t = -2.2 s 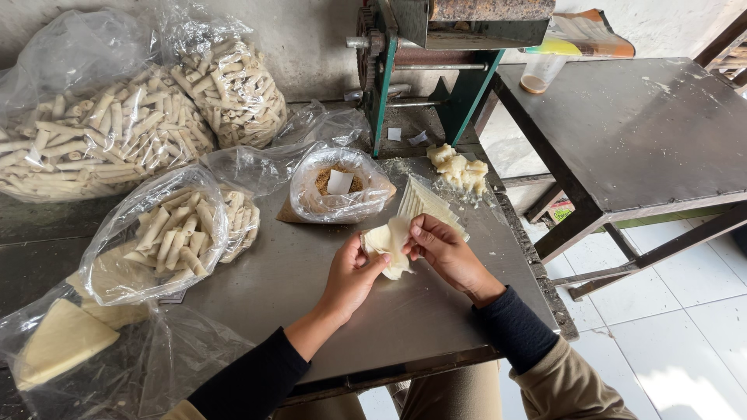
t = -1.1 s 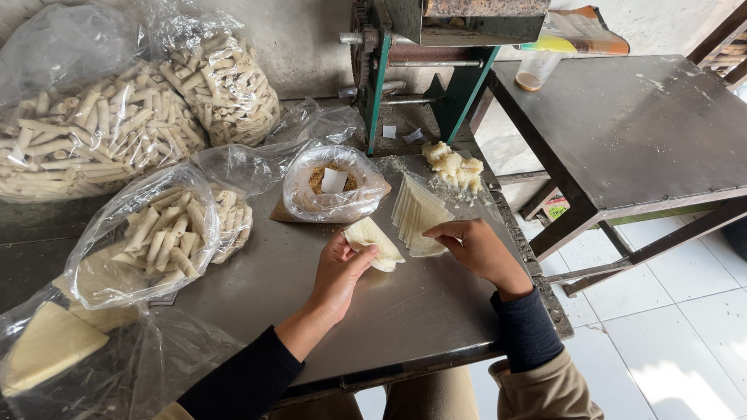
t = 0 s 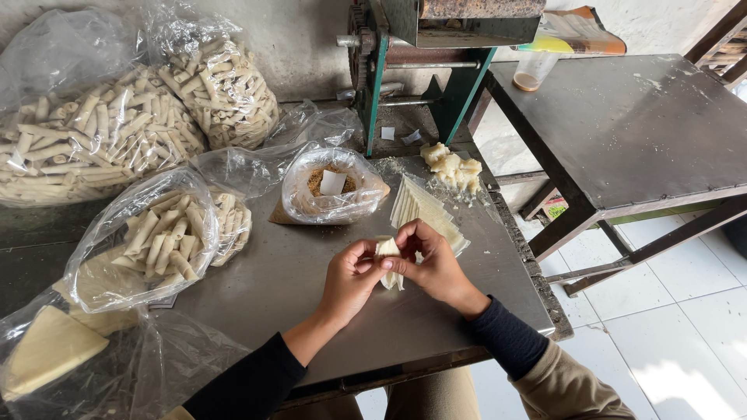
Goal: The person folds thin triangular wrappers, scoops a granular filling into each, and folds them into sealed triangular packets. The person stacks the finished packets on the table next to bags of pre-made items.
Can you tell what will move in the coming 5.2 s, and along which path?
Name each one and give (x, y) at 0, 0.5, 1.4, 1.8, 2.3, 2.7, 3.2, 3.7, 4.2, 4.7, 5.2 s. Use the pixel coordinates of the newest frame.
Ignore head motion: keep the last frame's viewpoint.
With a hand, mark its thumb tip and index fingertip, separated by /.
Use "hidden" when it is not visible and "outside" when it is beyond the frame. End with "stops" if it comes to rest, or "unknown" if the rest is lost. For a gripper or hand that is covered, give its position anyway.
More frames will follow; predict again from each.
stack of triangular wrappers: (390, 261) (390, 261) (376, 249) (376, 250) (380, 252) (383, 263) (373, 255) (374, 256) (378, 258) (381, 252) (376, 257)
thin triangular wrapper: hidden hidden (464, 203) (428, 242) (432, 241) (432, 241) (432, 241) hidden hidden hidden hidden
thin triangular wrapper: hidden hidden hidden hidden hidden (390, 259) (431, 211) (426, 247) (429, 256) stops
left hand: (388, 262)/(388, 251) (379, 250)/(381, 255) (351, 238)/(359, 236) (351, 237)/(361, 234) (361, 241)/(367, 243) (381, 260)/(385, 258) (353, 241)/(361, 241) (355, 241)/(364, 241) (362, 244)/(368, 247) (378, 255)/(383, 250) (355, 244)/(361, 244)
right hand: (388, 261)/(397, 246) (399, 244)/(398, 242) (467, 197)/(462, 190) (442, 247)/(426, 234) (413, 261)/(417, 234) (396, 261)/(391, 252) (452, 215)/(438, 204) (448, 258)/(431, 246) (422, 274)/(423, 244) (376, 279)/(388, 251) (445, 222)/(436, 217)

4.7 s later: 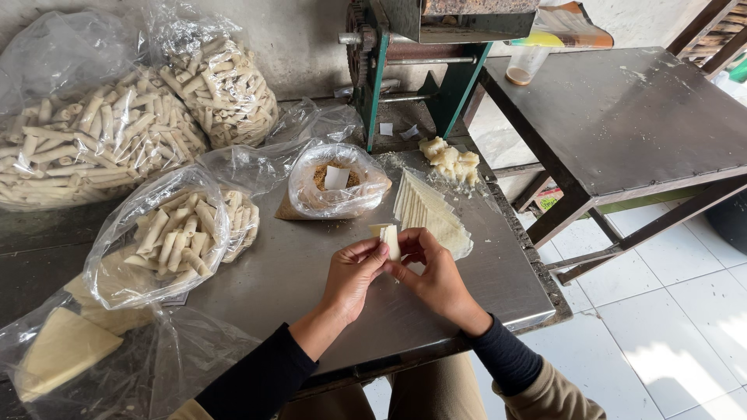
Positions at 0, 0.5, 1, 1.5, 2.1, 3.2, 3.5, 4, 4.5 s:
stack of triangular wrappers: (389, 243) (383, 248) (382, 247) (387, 249) (403, 244) (402, 258) (401, 258) (403, 266) (384, 251)
thin triangular wrapper: hidden (427, 218) (440, 240) (445, 247) (456, 240) stops
left hand: (385, 246)/(390, 241) (362, 236)/(368, 236) (361, 237)/(367, 237) (369, 238)/(375, 236) (393, 253)/(397, 242) (399, 259)/(400, 246) (395, 257)/(400, 246) (397, 257)/(403, 249) (372, 246)/(377, 228)
right hand: (385, 269)/(396, 241) (448, 212)/(439, 208) (467, 252)/(441, 238) (441, 261)/(437, 244) (400, 265)/(405, 249) (408, 267)/(409, 254) (404, 272)/(410, 255) (413, 260)/(410, 252) (463, 220)/(456, 211)

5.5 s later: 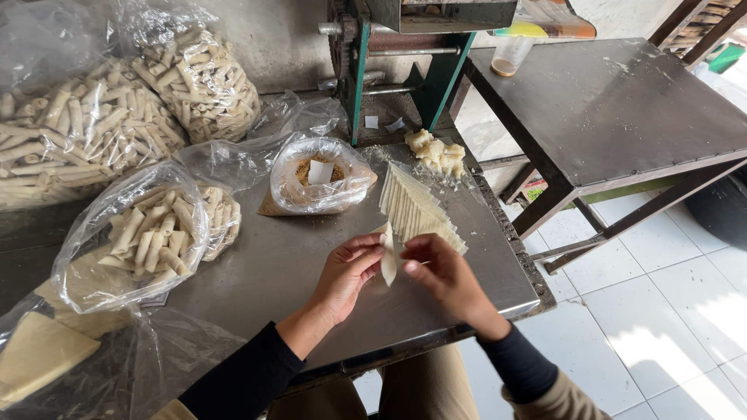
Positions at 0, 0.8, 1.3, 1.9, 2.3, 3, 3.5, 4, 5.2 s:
thin triangular wrapper: hidden (398, 247) (452, 209) (431, 248) (436, 250) hidden hidden hidden hidden
thin triangular wrapper: hidden hidden hidden hidden (470, 222) (429, 250) (452, 247) (452, 247) hidden
left hand: (379, 249)/(383, 240) (368, 246)/(372, 244) (361, 236)/(375, 240) (372, 241)/(371, 236) (362, 239)/(372, 235) (363, 239)/(368, 239) (355, 232)/(401, 237) (359, 240)/(399, 243) (382, 253)/(385, 247)
right hand: (406, 265)/(404, 246) (408, 244)/(399, 242) (452, 211)/(447, 199) (447, 248)/(437, 236) (483, 215)/(474, 213) (440, 258)/(430, 246) (397, 285)/(408, 252) (396, 261)/(399, 254) (454, 238)/(444, 234)

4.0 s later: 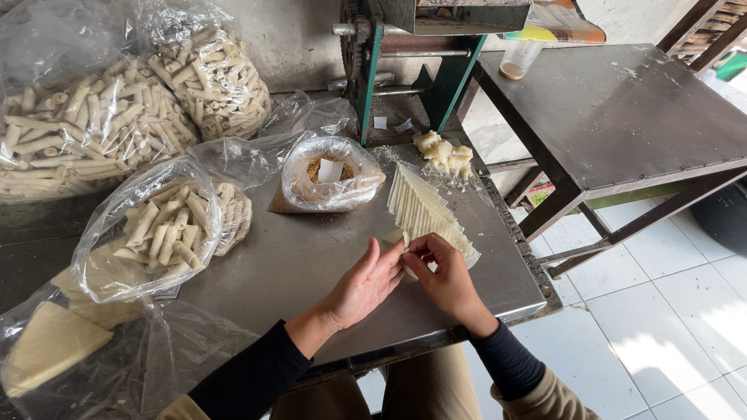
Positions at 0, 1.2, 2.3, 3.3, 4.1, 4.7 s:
stack of triangular wrappers: (407, 249) (396, 249) (421, 269) (435, 298) (449, 263) (454, 263)
thin triangular wrapper: hidden (440, 245) (460, 249) (457, 238) hidden hidden
left hand: (369, 237)/(408, 242) (391, 252)/(394, 246) (412, 287)/(425, 263) (441, 296)/(440, 273) (442, 256)/(436, 220) (449, 258)/(439, 221)
right hand: (404, 259)/(408, 253) (462, 238)/(452, 234) (481, 231)/(472, 224) (465, 270)/(455, 247) (459, 256)/(461, 243) (462, 257)/(465, 245)

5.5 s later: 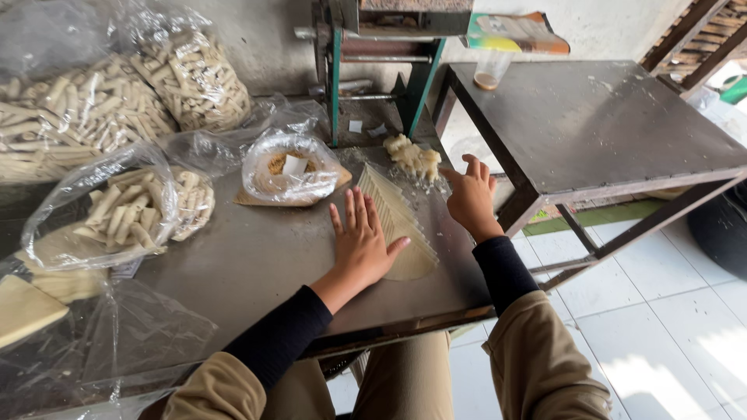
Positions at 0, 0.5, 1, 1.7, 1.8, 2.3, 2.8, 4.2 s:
left hand: (408, 238)/(365, 195) (414, 245)/(371, 205) (409, 245)/(367, 204) (411, 249)/(368, 206) stops
right hand: (461, 194)/(441, 171) (452, 190)/(428, 176) (434, 231)/(407, 222) (433, 230)/(395, 219) (433, 236)/(392, 228) (419, 232)/(388, 219) (417, 235)/(385, 225) (422, 219)/(386, 205)

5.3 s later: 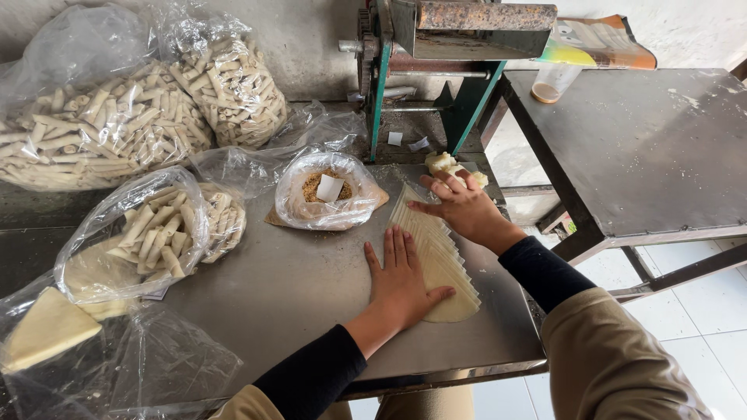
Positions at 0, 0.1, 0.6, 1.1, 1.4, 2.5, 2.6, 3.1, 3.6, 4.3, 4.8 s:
left hand: (453, 291)/(403, 234) (454, 291)/(402, 232) (453, 290)/(404, 232) (454, 289)/(405, 230) (454, 290)/(404, 232) (454, 291)/(403, 233) (454, 290)/(403, 232) (453, 289)/(403, 233) (453, 289)/(404, 231) (444, 271)/(411, 224) (424, 307)/(427, 268)
right hand: (447, 209)/(409, 203) (450, 204)/(411, 196) (491, 212)/(465, 189) (464, 231)/(423, 212) (454, 224)/(418, 216) (427, 187)/(408, 176) (423, 187)/(404, 176) (452, 203)/(416, 185) (489, 249)/(443, 237) (500, 297)/(451, 276) (481, 306)/(456, 297)

